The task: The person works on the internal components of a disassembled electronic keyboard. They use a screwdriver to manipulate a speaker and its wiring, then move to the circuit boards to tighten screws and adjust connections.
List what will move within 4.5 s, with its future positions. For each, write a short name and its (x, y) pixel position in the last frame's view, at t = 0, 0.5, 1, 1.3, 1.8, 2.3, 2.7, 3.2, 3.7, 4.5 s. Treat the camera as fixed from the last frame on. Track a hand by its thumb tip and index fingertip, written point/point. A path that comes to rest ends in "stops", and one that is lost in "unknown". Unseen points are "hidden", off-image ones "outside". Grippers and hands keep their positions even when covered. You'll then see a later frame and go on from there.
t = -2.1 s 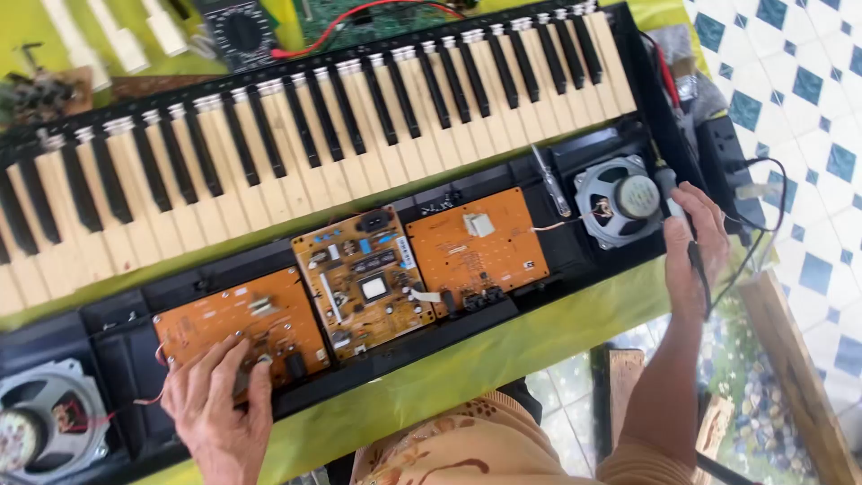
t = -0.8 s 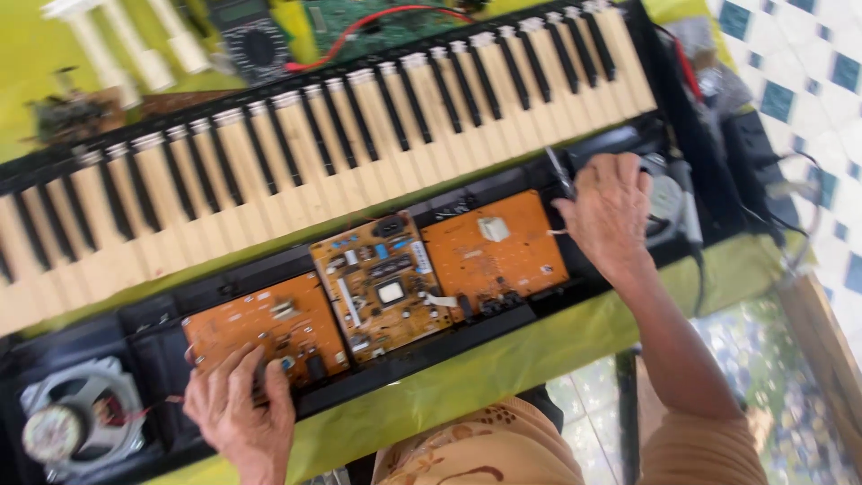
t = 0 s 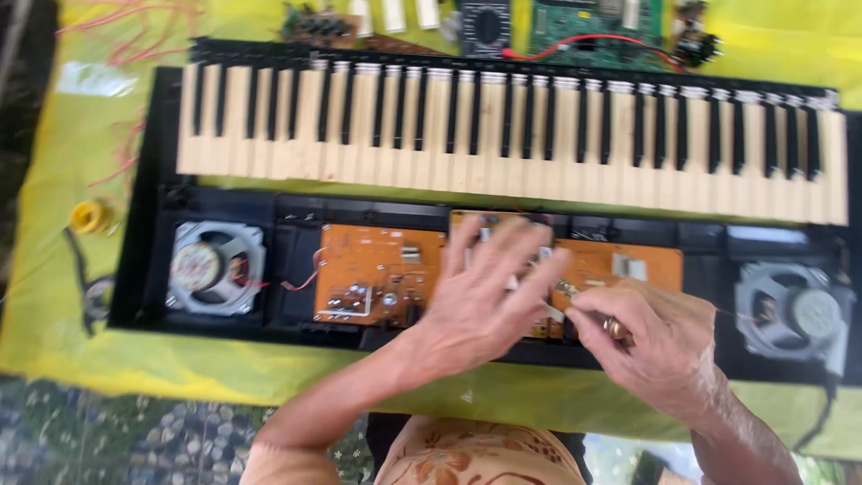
slim clear-handled screwdriver: (606, 325) (542, 268) (526, 257) (529, 269) (524, 270) (549, 263) (568, 218) (333, 181) (316, 170) (336, 153)
left hand: (553, 298)/(559, 256) (524, 222)/(521, 224) (505, 223)/(518, 209) (506, 225)/(508, 227) (495, 217)/(501, 229) (502, 243)/(510, 234) (339, 210)/(325, 182) (211, 258)/(212, 252) (207, 236)/(210, 233) (256, 200)/(259, 185)
right hand: (571, 305)/(581, 303) (519, 261)/(539, 243) (508, 244)/(511, 232) (502, 259)/(511, 245) (501, 254)/(515, 242) (516, 254)/(540, 241) (550, 196)/(551, 198) (288, 208)/(289, 211) (281, 215)/(284, 214) (287, 203)/(280, 191)

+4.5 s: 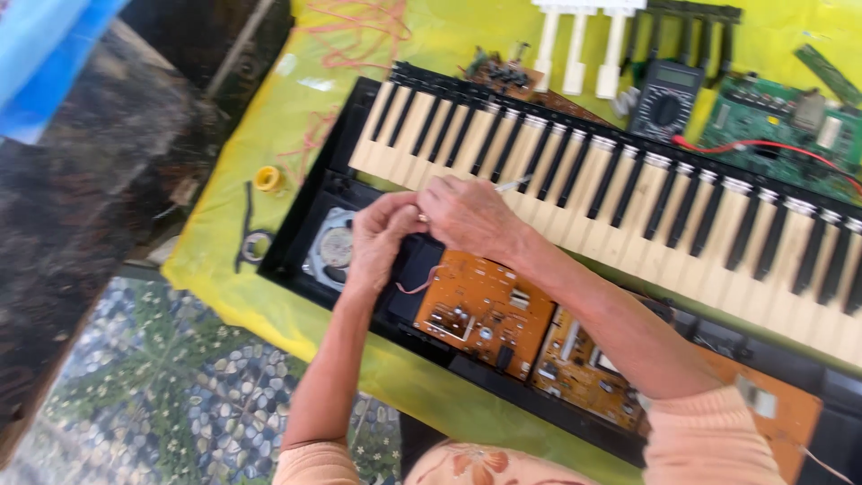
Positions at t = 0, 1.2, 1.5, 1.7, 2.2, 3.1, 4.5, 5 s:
slim clear-handled screwdriver: (492, 190) (390, 212) (396, 206) (390, 199) (350, 195) (355, 195) (336, 192) (353, 203)
left hand: (413, 210)/(419, 198) (334, 204)/(341, 196) (332, 200)/(337, 199) (333, 203)/(336, 199) (336, 201)/(331, 180) (306, 215)/(312, 207) (307, 236)/(315, 235) (310, 236)/(318, 232)
right hand: (433, 220)/(432, 208) (377, 218)/(392, 206) (385, 212)/(399, 204) (378, 207)/(388, 201) (333, 203)/(339, 201) (315, 212)/(315, 197) (335, 206)/(335, 207) (331, 217)/(329, 211)

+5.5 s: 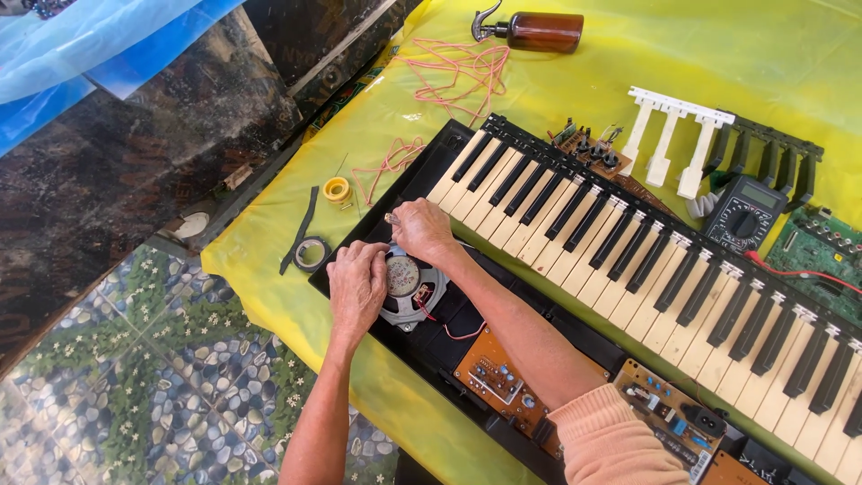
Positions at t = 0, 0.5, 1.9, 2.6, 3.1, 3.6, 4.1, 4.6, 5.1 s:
slim clear-handled screwdriver: (415, 228) (419, 222) (408, 228) (412, 223) (420, 206) (419, 217) (403, 223) stops
left hand: (382, 255)/(389, 252) (382, 254)/(391, 250) (385, 256)/(393, 249) (388, 248)/(393, 243) (394, 237)/(402, 232) (396, 240)/(398, 237) (397, 240)/(400, 239) stops
right hand: (401, 228)/(397, 232) (400, 228)/(401, 225) (398, 238)/(400, 233) (402, 229)/(401, 226) (399, 208)/(404, 206) (400, 221)/(402, 220) (389, 233)/(391, 218) (384, 237)/(395, 214) (396, 227)/(398, 212)

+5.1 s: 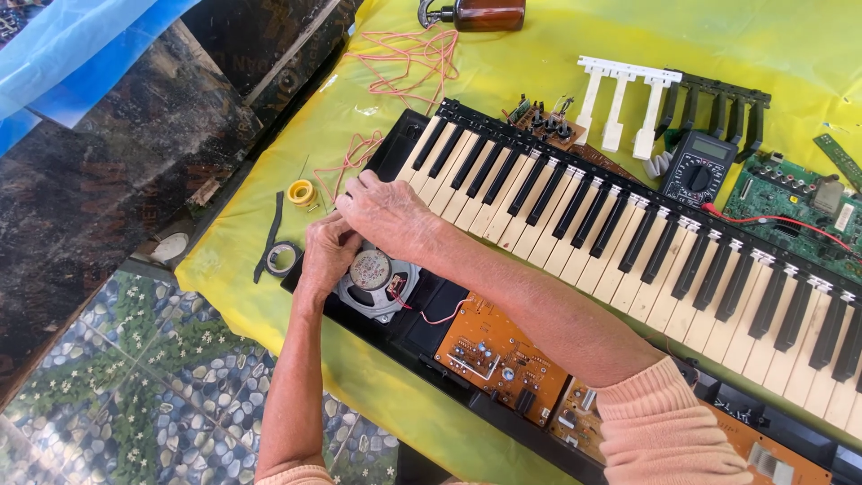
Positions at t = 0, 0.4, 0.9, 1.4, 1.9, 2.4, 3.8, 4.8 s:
slim clear-handled screwdriver: (356, 216) (360, 220) (341, 217) (338, 213) (339, 212) (338, 212) (335, 220) (500, 267)
left hand: (365, 232)/(367, 233) (362, 235)/(362, 240) (354, 238)/(355, 243) (364, 236)/(369, 241) (362, 228)/(364, 236) (353, 224)/(356, 239) (365, 219)/(351, 232) (464, 267)/(458, 267)
right hand: (355, 221)/(353, 207) (360, 221)/(369, 216) (343, 228)/(341, 217) (345, 226)/(342, 212) (346, 231)/(352, 207) (341, 237)/(351, 206) (338, 225)/(342, 205) (491, 271)/(502, 264)

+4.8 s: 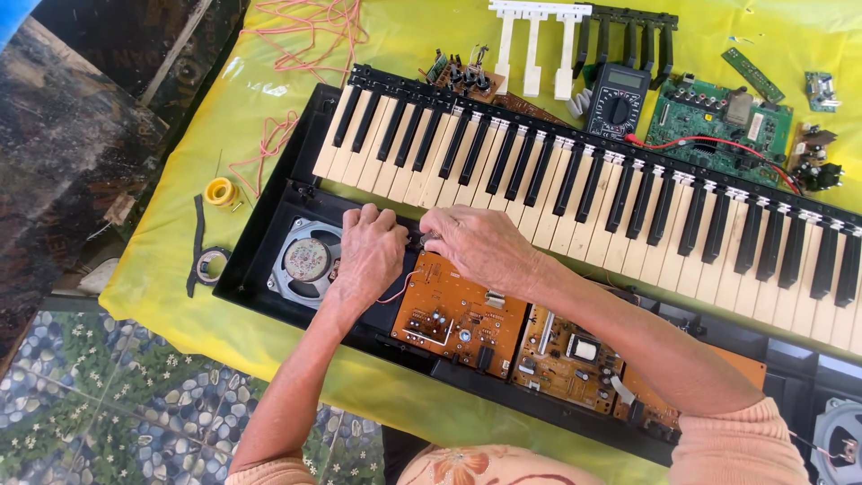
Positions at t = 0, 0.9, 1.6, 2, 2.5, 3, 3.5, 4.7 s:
slim clear-handled screwdriver: (431, 236) (436, 234) hidden hidden hidden hidden hidden (410, 234)
left hand: (404, 241)/(399, 242) (408, 247)/(403, 242) (367, 217)/(364, 217) (340, 223)/(332, 221) (340, 235)/(340, 229) (334, 248)/(323, 222) (297, 247)/(293, 240) (279, 253)/(281, 250)
right hand: (422, 241)/(433, 232) (440, 237)/(441, 228) (423, 195)/(416, 198) (325, 235)/(329, 227) (345, 240)/(349, 230) (337, 253)/(340, 249) (359, 243)/(363, 238) (359, 242)/(360, 244)

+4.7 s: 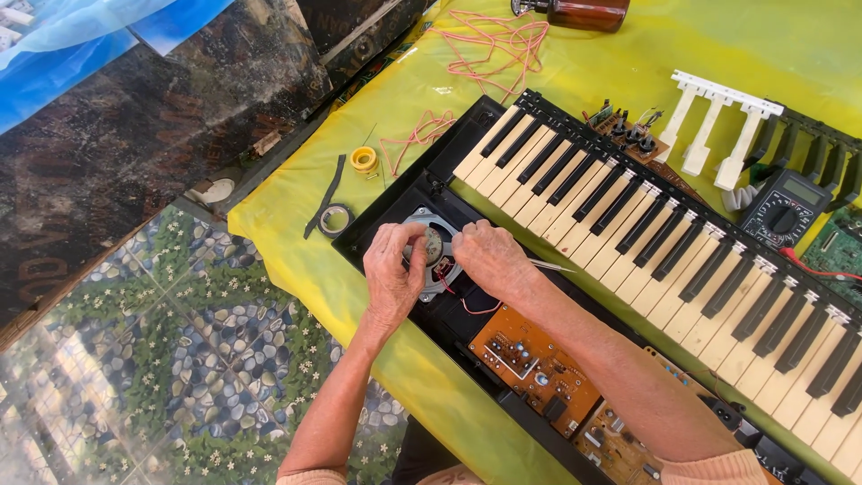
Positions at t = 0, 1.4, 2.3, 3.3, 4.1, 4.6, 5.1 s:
slim clear-handled screwdriver: (523, 260) (527, 257) (530, 255) (528, 267) (520, 259) (512, 253) (492, 251)
left hand: (422, 233)/(425, 231) (420, 231)/(423, 226) (430, 238)/(431, 235) (448, 239)/(448, 239) (468, 253)/(470, 247) stops
right hand: (471, 248)/(473, 251) (463, 247)/(473, 244) (467, 246)/(475, 249) (470, 245)/(474, 249) (526, 228)/(522, 243) (518, 242)/(520, 235) (493, 245)/(493, 245)

